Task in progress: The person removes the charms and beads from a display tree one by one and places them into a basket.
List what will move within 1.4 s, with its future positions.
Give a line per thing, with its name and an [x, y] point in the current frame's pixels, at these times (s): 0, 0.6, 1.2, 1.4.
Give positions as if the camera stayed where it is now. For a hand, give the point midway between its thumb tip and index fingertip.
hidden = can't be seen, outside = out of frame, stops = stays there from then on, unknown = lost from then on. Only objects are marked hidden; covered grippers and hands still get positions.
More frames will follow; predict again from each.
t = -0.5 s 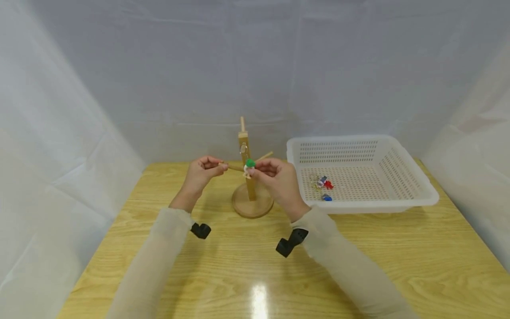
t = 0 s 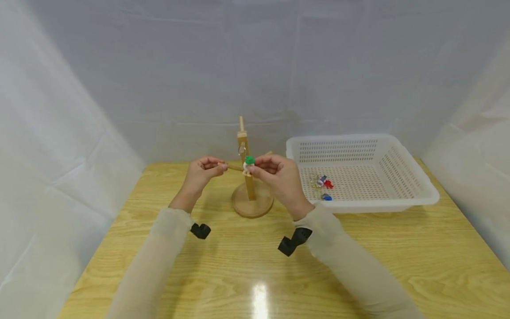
green and white keychain charm: [249, 164] [250, 164] [262, 163] [279, 160]
right hand: [244, 167] [246, 166] [259, 165] [274, 162]

